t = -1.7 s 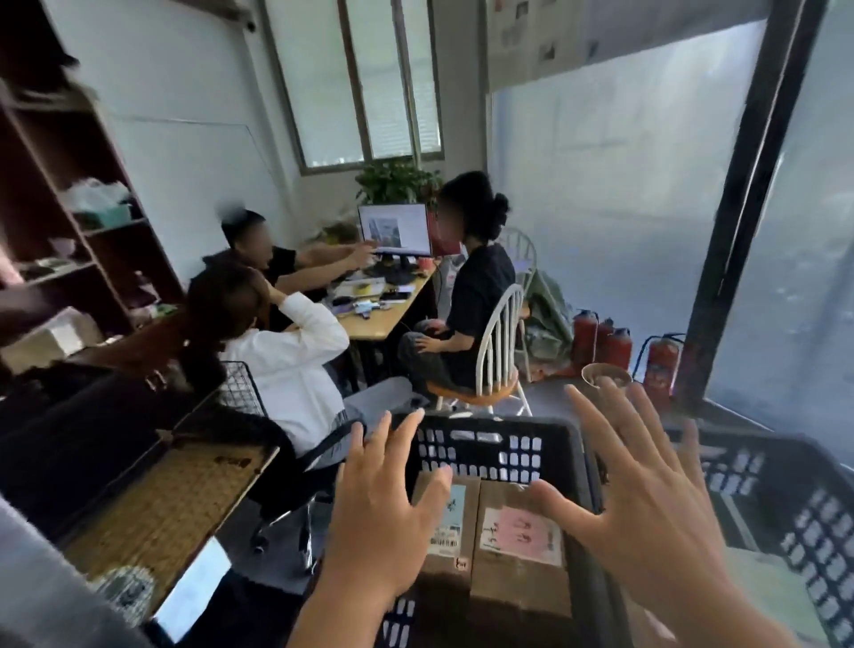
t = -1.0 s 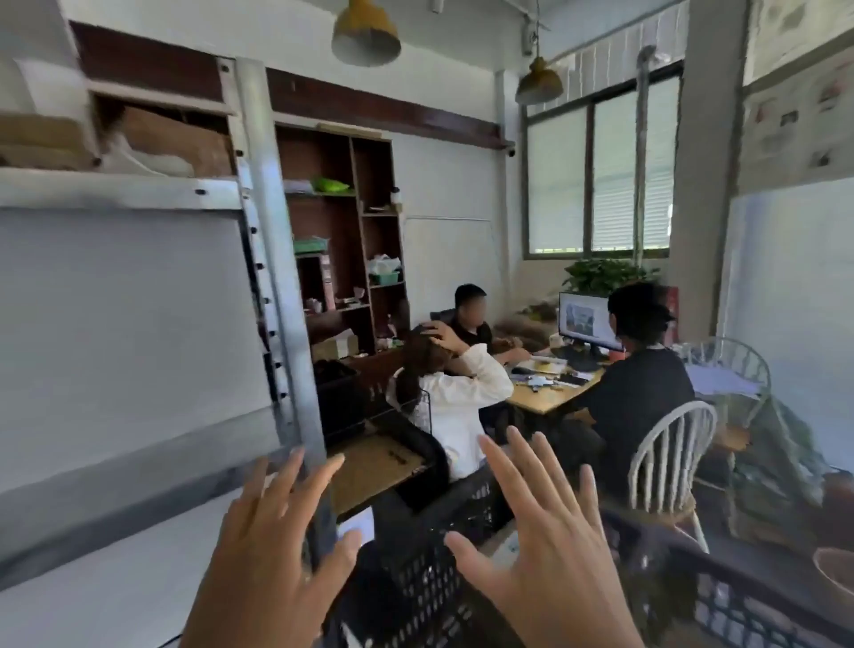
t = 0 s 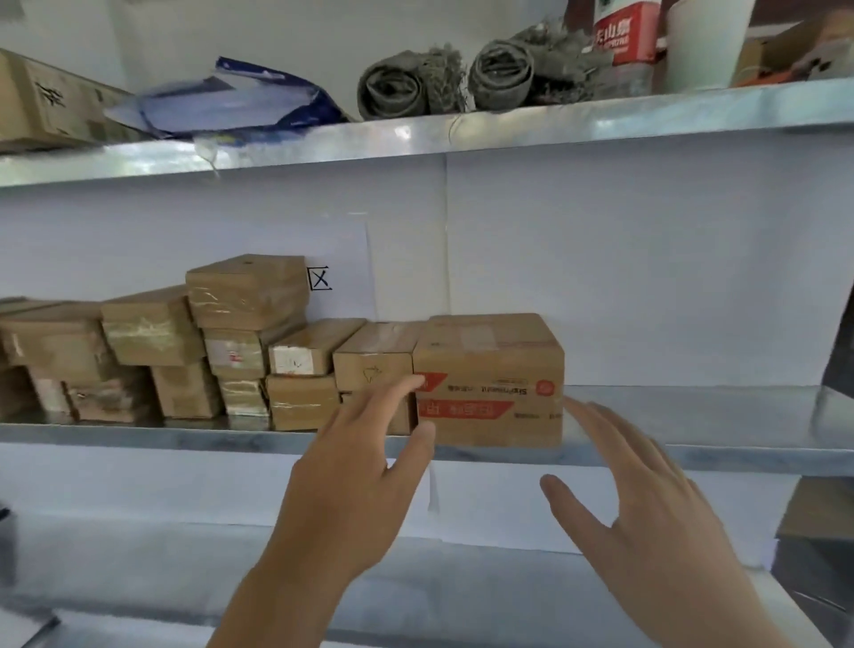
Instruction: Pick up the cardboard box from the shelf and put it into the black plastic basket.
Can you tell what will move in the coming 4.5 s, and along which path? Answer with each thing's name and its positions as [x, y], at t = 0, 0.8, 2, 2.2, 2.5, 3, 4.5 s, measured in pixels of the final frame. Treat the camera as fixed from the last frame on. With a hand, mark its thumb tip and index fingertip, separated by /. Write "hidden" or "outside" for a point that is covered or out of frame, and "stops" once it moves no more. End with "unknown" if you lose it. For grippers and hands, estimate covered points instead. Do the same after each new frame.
large red-printed cardboard box with green note: [488, 379] [535, 337] outside hidden hidden hidden hidden
left hand: [430, 415]/[424, 361] [456, 325]/[455, 287] outside outside unknown
right hand: [551, 481]/[565, 385] [603, 336]/[587, 309] unknown

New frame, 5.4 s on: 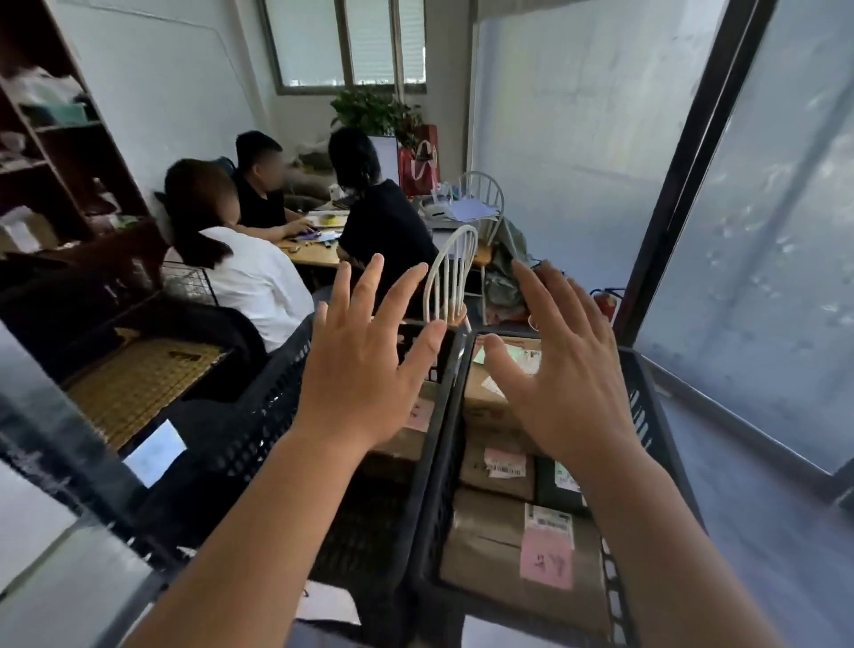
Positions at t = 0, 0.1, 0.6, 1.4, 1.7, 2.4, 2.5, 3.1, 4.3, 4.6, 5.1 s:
small cardboard box with pink note and barcode label: hidden hidden hidden hidden hidden hidden hidden hidden [281, 435] [290, 470] [298, 472]
left hand: [437, 320]/[420, 263] [399, 333]/[378, 268] unknown
right hand: [487, 336]/[521, 253] [455, 347]/[489, 252] outside unknown

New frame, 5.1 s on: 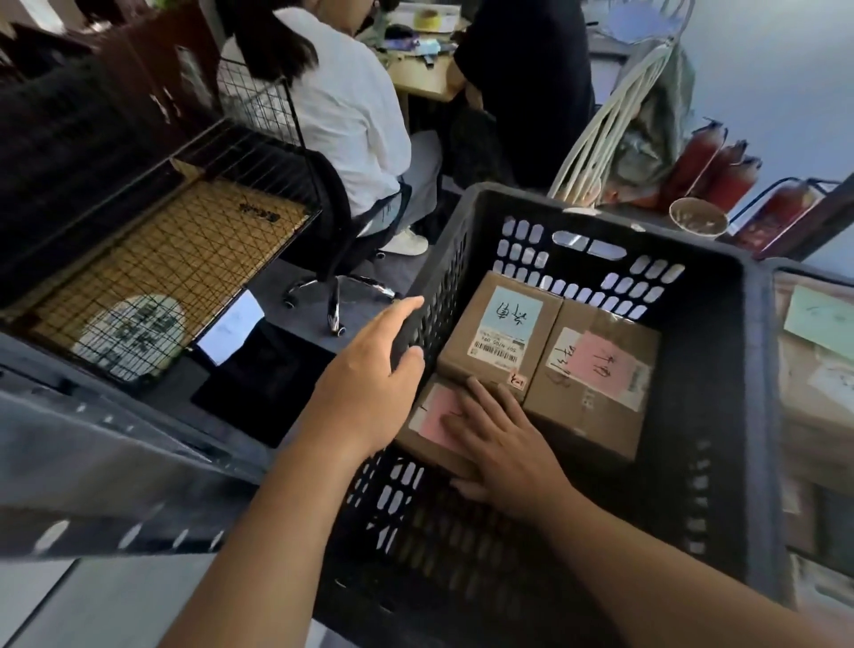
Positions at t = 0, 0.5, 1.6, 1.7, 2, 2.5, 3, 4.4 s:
small cardboard box with pink note and barcode label: [440, 425] [460, 438] stops
left hand: [415, 340]/[420, 289] [478, 328]/[477, 239] unknown
right hand: [449, 482]/[448, 415] [508, 431]/[561, 295] unknown

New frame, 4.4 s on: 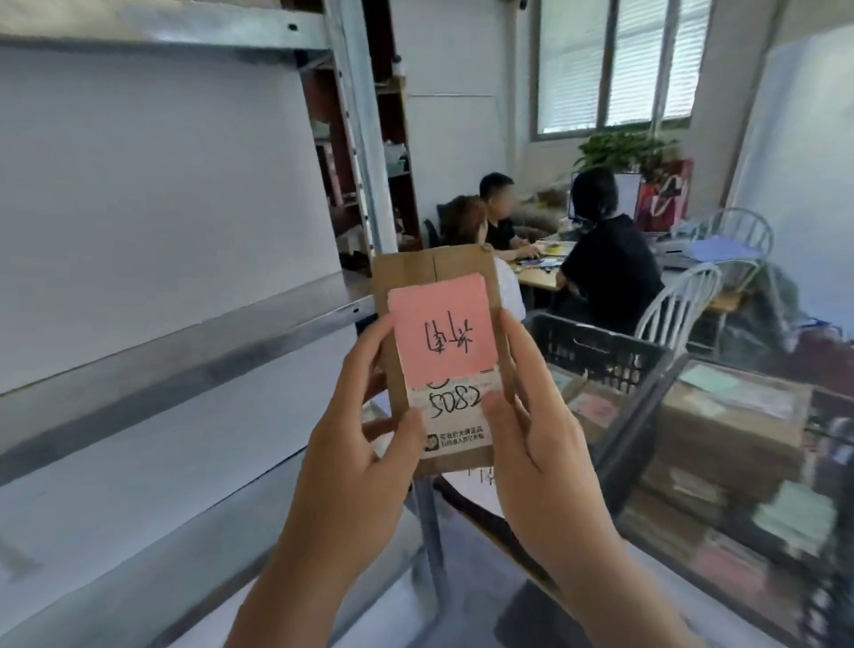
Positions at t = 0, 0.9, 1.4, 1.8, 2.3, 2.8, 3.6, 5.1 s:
narrow cardboard box with pink note and handwritten number: [444, 358] [529, 354] [554, 439] [555, 468] [549, 471] [554, 488] stops
left hand: [416, 404]/[397, 314] [490, 333]/[505, 307] [491, 361]/[499, 339] [492, 361]/[498, 338] [492, 361]/[498, 338] [501, 335]/[506, 309] [310, 361]/[285, 316] outside
right hand: [493, 392]/[504, 311] [505, 360]/[551, 332] [526, 427]/[572, 425] [525, 456]/[575, 444] [523, 451]/[574, 443] [515, 344]/[563, 315] [377, 328]/[384, 272] outside

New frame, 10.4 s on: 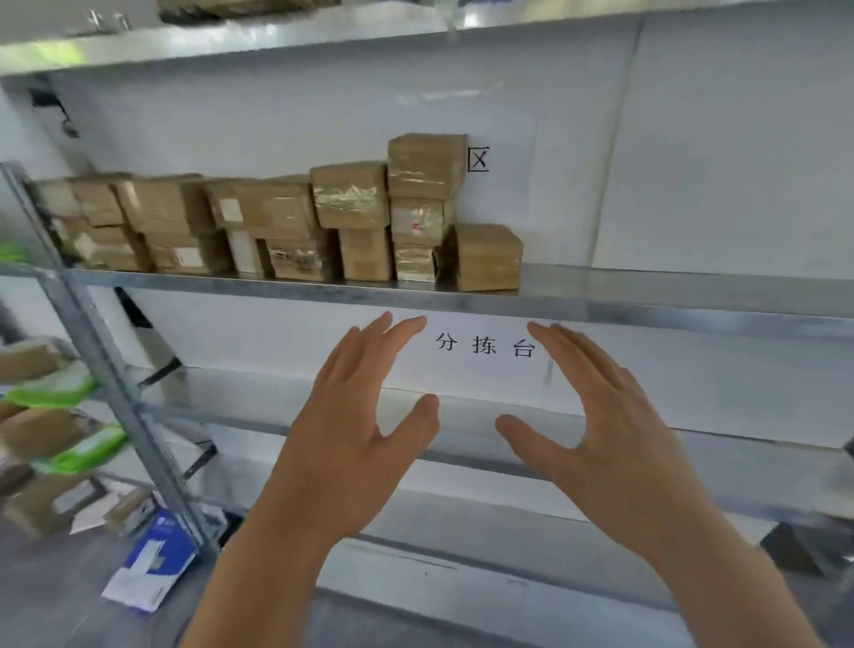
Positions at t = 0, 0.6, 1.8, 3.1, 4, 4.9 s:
taped cardboard box with pink note and QR label: [488, 257] [488, 257] [665, 376] hidden outside outside
left hand: [434, 395]/[428, 311] [463, 256]/[460, 224] [555, 326]/[593, 340] unknown
right hand: [507, 418]/[531, 313] [495, 254]/[519, 226] [712, 406]/[702, 361] unknown

